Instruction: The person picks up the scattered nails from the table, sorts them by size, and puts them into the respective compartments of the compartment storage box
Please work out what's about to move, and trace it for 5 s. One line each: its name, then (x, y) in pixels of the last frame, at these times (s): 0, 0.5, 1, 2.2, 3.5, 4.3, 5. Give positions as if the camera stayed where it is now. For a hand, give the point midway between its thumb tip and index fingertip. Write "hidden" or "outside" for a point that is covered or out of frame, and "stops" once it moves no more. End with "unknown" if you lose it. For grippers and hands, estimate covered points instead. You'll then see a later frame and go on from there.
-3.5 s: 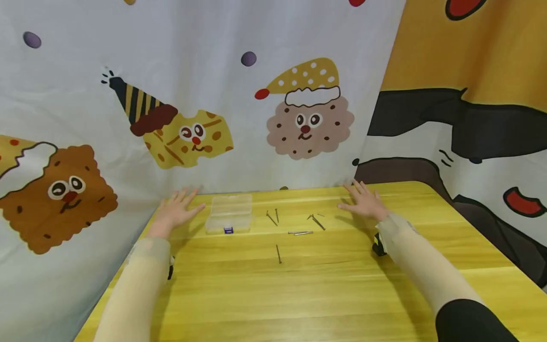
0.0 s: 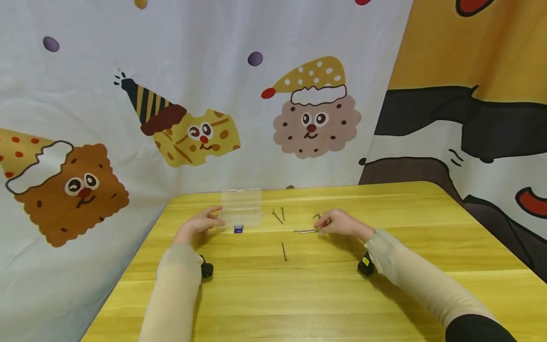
long silver nail: (309, 231) (311, 231) (310, 231) (309, 230) (308, 207) (285, 201) (269, 201)
right hand: (318, 231) (321, 231) (320, 231) (319, 233) (318, 207) (294, 202) (278, 200)

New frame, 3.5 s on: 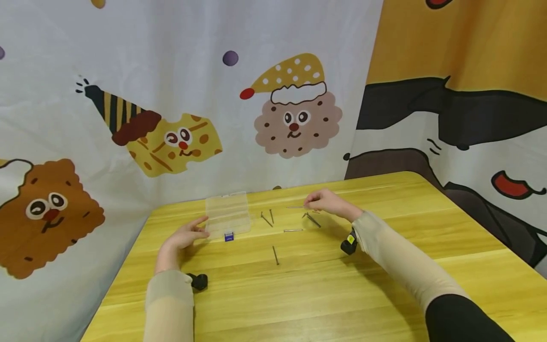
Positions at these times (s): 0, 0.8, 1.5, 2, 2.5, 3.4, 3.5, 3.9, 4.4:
long silver nail: (296, 207) (272, 204) (256, 204) (245, 207) (239, 214) (239, 223) hidden hidden hidden
right hand: (306, 206) (281, 204) (265, 203) (253, 206) (248, 212) (246, 213) (249, 212) (264, 206) (286, 205)

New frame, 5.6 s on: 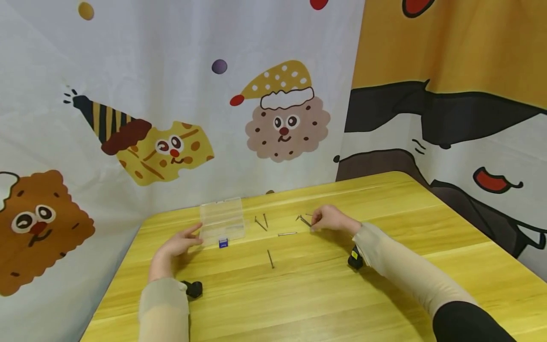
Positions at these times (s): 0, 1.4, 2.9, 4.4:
long silver nail: (306, 221) (303, 223) (294, 208) (275, 204)
right hand: (313, 229) (313, 227) (303, 207) (284, 203)

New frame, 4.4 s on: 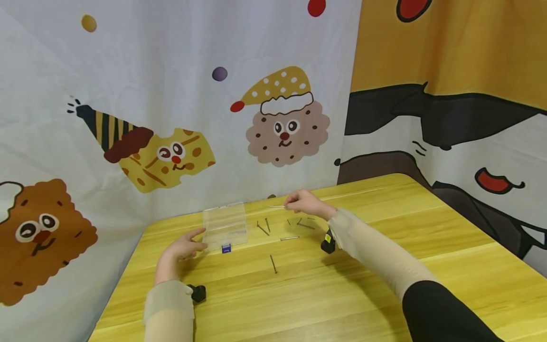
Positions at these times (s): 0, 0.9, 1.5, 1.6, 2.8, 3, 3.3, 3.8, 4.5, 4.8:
long silver nail: (277, 208) (264, 205) (258, 210) (256, 211) (235, 224) (234, 226) (234, 227) (234, 230) hidden hidden
right hand: (286, 207) (271, 207) (266, 210) (265, 210) (243, 222) (242, 224) (242, 226) (241, 226) (267, 217) (282, 220)

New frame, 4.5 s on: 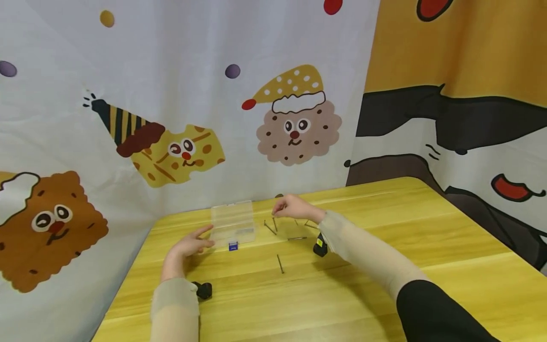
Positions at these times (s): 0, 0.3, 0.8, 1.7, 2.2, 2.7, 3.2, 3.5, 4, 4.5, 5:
long silver nail: (312, 226) (312, 226) (312, 227) (313, 228) (312, 230) (313, 227) (313, 224) (314, 223) (310, 218) (303, 206) (296, 207)
right hand: (274, 216) (290, 221) (308, 224) (322, 232) (323, 232) (324, 228) (323, 225) (322, 224) (317, 216) (311, 205) (303, 205)

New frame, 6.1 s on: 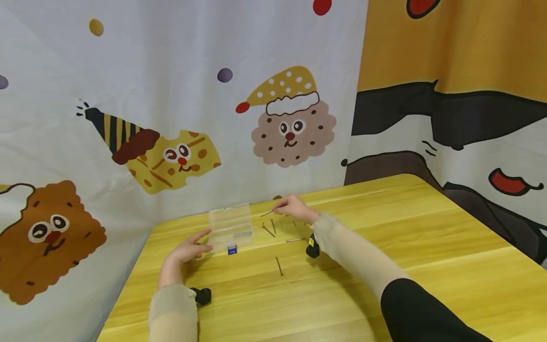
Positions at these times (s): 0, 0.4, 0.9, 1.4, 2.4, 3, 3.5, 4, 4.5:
long silver nail: (267, 214) (259, 213) (248, 217) (241, 225) (237, 234) hidden hidden hidden hidden
right hand: (274, 212) (265, 211) (255, 215) (247, 222) (242, 227) (264, 223) (289, 230) (302, 236) (303, 240)

